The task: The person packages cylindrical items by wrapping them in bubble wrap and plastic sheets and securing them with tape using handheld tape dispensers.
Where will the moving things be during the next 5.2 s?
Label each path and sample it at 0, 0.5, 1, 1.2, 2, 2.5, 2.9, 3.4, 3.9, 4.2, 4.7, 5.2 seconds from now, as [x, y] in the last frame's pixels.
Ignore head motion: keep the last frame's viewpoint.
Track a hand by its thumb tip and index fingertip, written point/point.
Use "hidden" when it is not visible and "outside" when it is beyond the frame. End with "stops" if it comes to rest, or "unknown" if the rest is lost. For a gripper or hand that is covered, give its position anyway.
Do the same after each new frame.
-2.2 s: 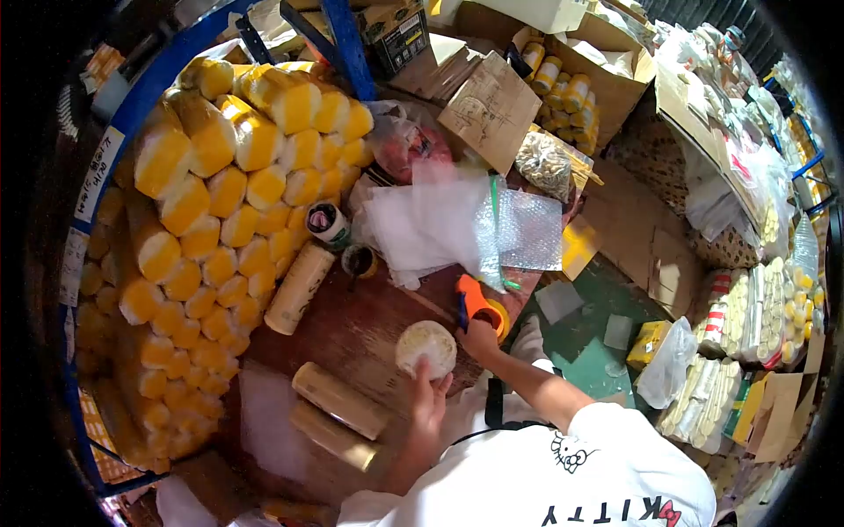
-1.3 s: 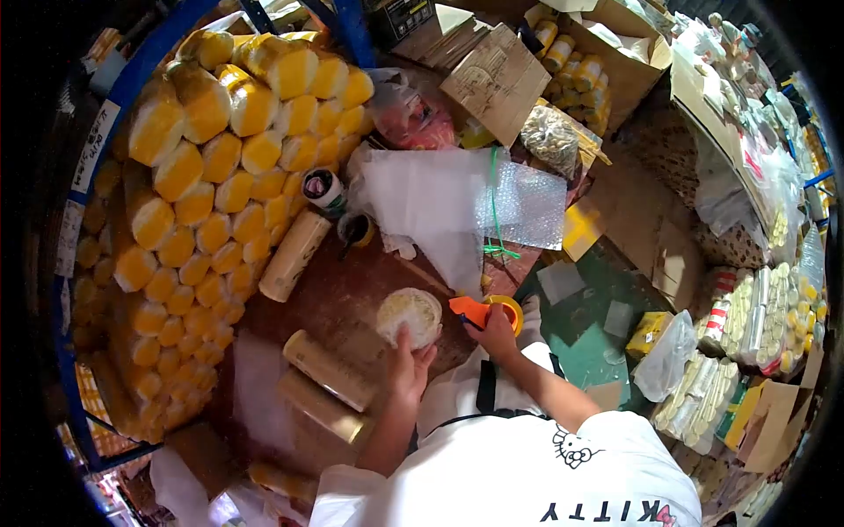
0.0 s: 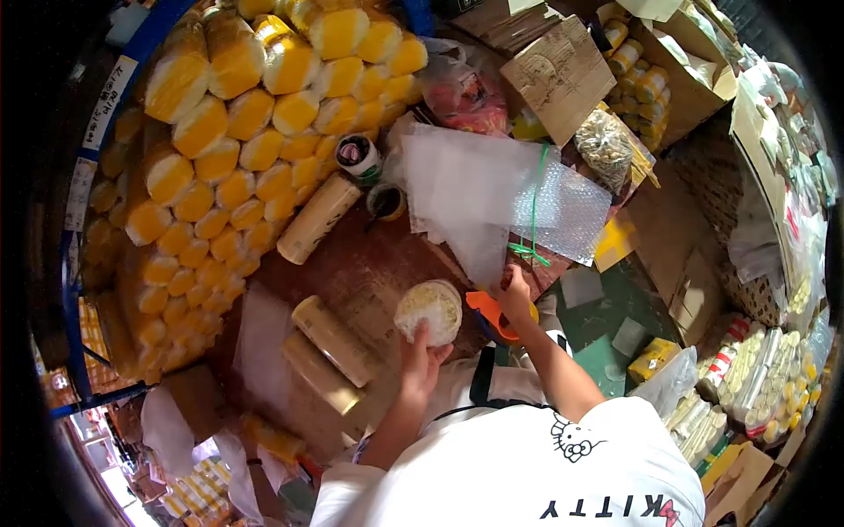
orange and blue tape dispenser: [501, 318] [501, 318] [501, 318] [501, 318] [499, 304] [536, 347] [541, 365] [556, 321] [467, 280] [465, 277] stops
bubble-wrapped cylinder: [429, 312] [435, 303] [439, 297] [439, 297] [435, 313] [432, 329] [428, 337] [415, 419] stops
translucent bubble wrap sheet: [468, 204] [471, 192] [472, 180] [474, 183] [466, 181] stops
left hand: [423, 324]/[418, 314] [424, 324]/[420, 315] [427, 323]/[423, 316] [428, 323]/[425, 316] [424, 318]/[420, 309] [426, 313]/[429, 305] [428, 312]/[438, 304] [428, 318]/[385, 291] [432, 320]/[381, 296] [396, 340]/[365, 314] [400, 327]/[399, 321] [394, 323]/[394, 324]
right hand: [494, 280]/[502, 274] [501, 261]/[499, 263] [515, 245]/[520, 228] [512, 236]/[518, 210] [486, 335]/[501, 327] [534, 379]/[533, 351] [545, 376]/[533, 357] [566, 350]/[560, 338] [485, 320]/[473, 300] [490, 314]/[474, 299] stops

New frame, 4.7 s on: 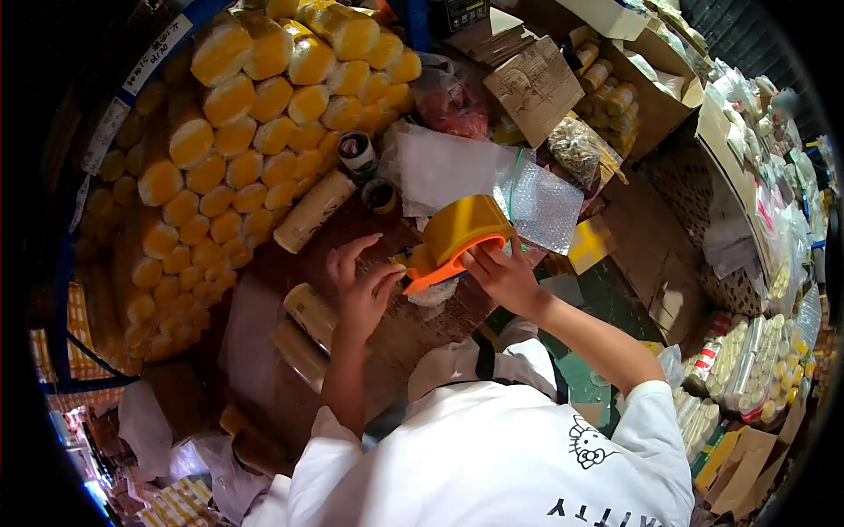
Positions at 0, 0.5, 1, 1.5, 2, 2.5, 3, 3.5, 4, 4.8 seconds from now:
orange and blue tape dispenser: [458, 244] [457, 241] [447, 244] [448, 240] [451, 243] [452, 248] [462, 244] [445, 225] [413, 231] [465, 254]
bubble-wrapped cylinder: [431, 291] [431, 291] [431, 291] [415, 289] [424, 290] [425, 295] [403, 285] [417, 282] [420, 285] [436, 290]
left hand: [399, 275]/[400, 264] [393, 274]/[393, 272] [375, 285]/[382, 286] [405, 300]/[387, 273] [419, 287]/[395, 265] [414, 285]/[430, 275] [427, 289]/[434, 272] [459, 302]/[450, 291] [474, 300]/[478, 294] [495, 307]/[487, 298]
right hand: [480, 269]/[465, 252] [480, 269]/[465, 250] [472, 270]/[456, 255] [475, 269]/[460, 255] [472, 270]/[459, 253] [467, 272]/[457, 260] [486, 269]/[478, 254] [480, 192]/[486, 207] [416, 195]/[424, 208] [451, 225]/[480, 230]

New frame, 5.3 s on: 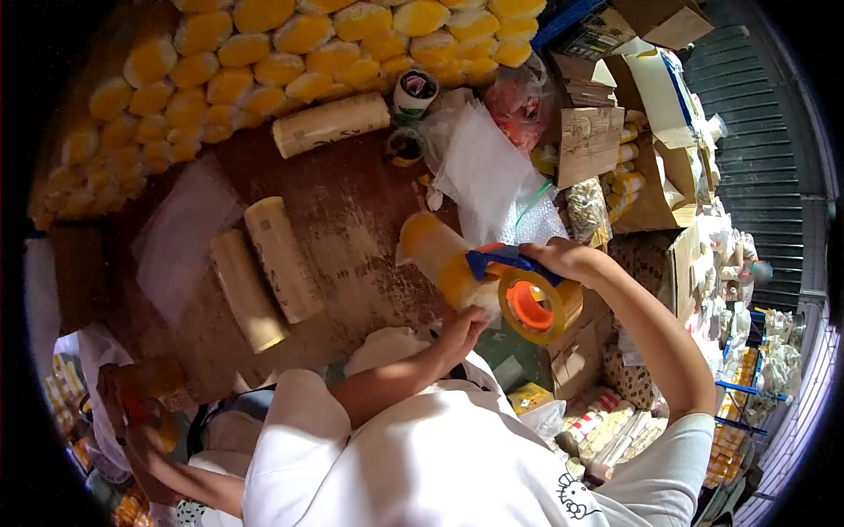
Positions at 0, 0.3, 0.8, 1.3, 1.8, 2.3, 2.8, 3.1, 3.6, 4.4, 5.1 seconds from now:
orange and blue tape dispenser: [526, 291] [528, 281] [528, 282] [527, 291] [551, 324] [531, 320] [513, 255] [505, 256] [481, 251] [501, 301] [463, 259]
bubble-wrapped cylinder: [448, 263] [454, 257] [456, 254] [453, 253] [459, 252] [463, 246] [452, 208] [466, 205] [444, 213] [446, 221] [448, 210]
left hand: [479, 311]/[478, 305] [471, 298]/[480, 286] [468, 264]/[495, 266] [463, 264]/[484, 261] [458, 259]/[477, 255] [448, 245]/[490, 241] [432, 216]/[445, 235] [449, 167]/[471, 176] [491, 176]/[464, 184] [481, 169]/[454, 180] [468, 166]/[447, 161]
right hand: [519, 246]/[536, 270] [522, 236]/[537, 264] [527, 242]/[545, 269] [533, 254]/[544, 275] [566, 297]/[575, 321] [544, 312]/[554, 331] [524, 252]/[534, 274] [522, 254]/[531, 275] [490, 256]/[496, 265] [506, 300]/[512, 307] [463, 260]/[469, 276]

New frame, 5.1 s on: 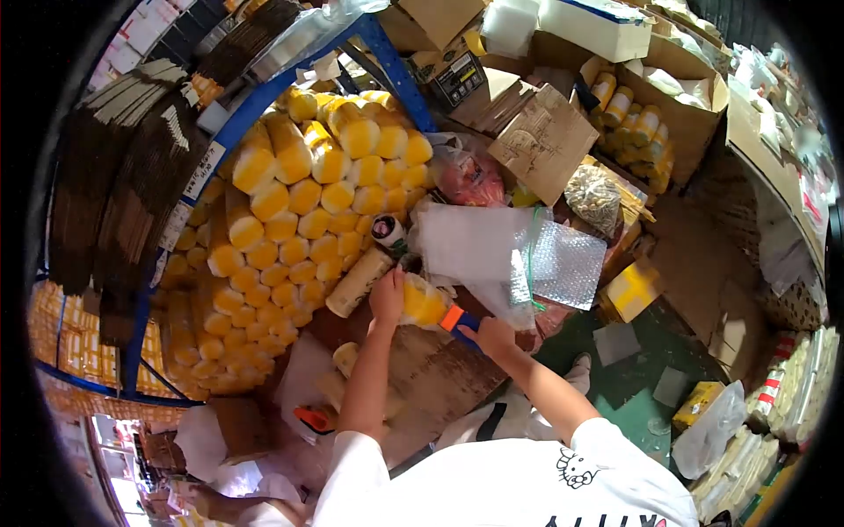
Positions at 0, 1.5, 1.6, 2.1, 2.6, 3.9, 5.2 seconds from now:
orange and blue tape dispenser: [466, 327] [455, 352] [453, 350] [456, 342] [464, 337] [558, 321] [547, 332]
bubble-wrapped cylinder: [418, 303] [426, 365] [430, 363] [437, 360] [444, 356] [448, 351] [450, 349]
left hand: [405, 270]/[401, 272] [398, 358]/[390, 350] [409, 357]/[396, 344] [471, 375]/[467, 368] [501, 356]/[474, 348] [498, 348]/[453, 348] [489, 347]/[473, 327]
right hand: [459, 329]/[486, 336] [447, 358]/[472, 343] [444, 356]/[468, 340] [448, 349]/[470, 333] [446, 341]/[441, 289] [553, 329]/[577, 318] [552, 346]/[568, 333]

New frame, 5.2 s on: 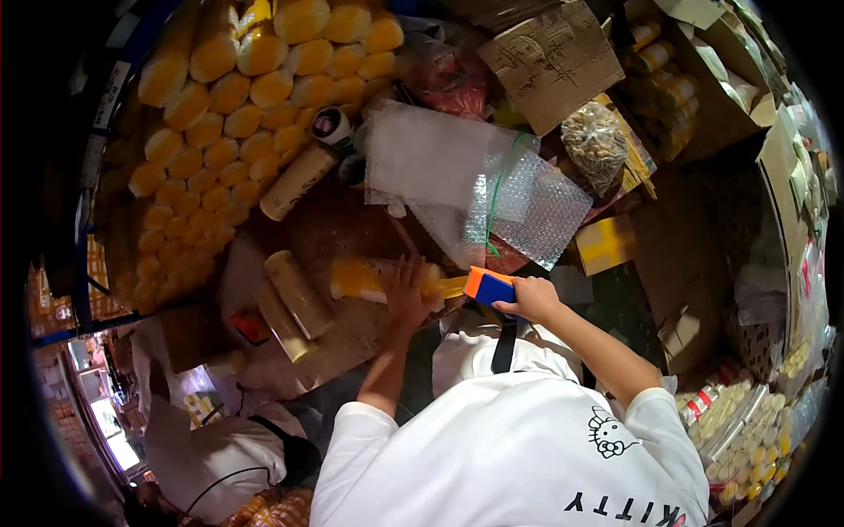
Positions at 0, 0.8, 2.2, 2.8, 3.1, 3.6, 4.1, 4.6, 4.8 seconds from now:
orange and blue tape dispenser: [494, 289] [514, 290] [437, 361] [475, 314] [452, 297] [460, 267] [445, 272] [453, 304] [462, 303]
bubble-wrapped cylinder: [382, 282] [394, 276] [414, 342] [420, 338] [420, 333] [418, 331] [410, 339] [417, 343] [423, 347]
left hand: [426, 287]/[413, 260] [429, 305]/[440, 250] [398, 325]/[418, 319] [412, 348]/[420, 323] [418, 344]/[418, 317] [418, 333]/[412, 314] [404, 327]/[402, 309] [410, 328]/[415, 318] [416, 331]/[422, 322]
right hand: [496, 308]/[519, 296] [518, 305]/[538, 290] [426, 391]/[477, 335] [475, 332]/[507, 286] [473, 312]/[487, 257] [456, 268]/[485, 231] [440, 274]/[461, 235] [451, 312]/[479, 261] [459, 311]/[486, 261]

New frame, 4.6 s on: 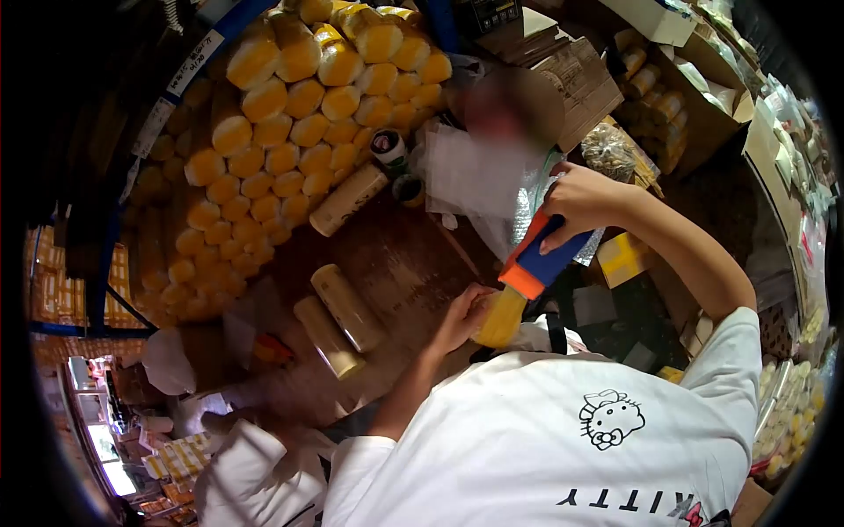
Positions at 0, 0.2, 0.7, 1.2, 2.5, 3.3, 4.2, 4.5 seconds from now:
orange and blue tape dispenser: [542, 254] [546, 256] [501, 277] [463, 329] [631, 221] [627, 208] [598, 228] [548, 270]
bubble-wrapped cylinder: [494, 319] [500, 323] [470, 334] [446, 364] [451, 326] [467, 312] [482, 333] [461, 338]
left hand: [488, 304]/[491, 295] [493, 307]/[497, 299] [459, 318]/[447, 304] [459, 361]/[423, 338] [441, 362]/[416, 329] [509, 311]/[500, 263] [472, 369]/[449, 318] [438, 375]/[417, 325]
right hand: [545, 255]/[556, 220] [548, 259]/[559, 222] [499, 273]/[509, 247] [456, 333]/[477, 307] [624, 220]/[649, 206] [631, 219]/[647, 196] [599, 242]/[612, 208] [548, 283]/[570, 255]

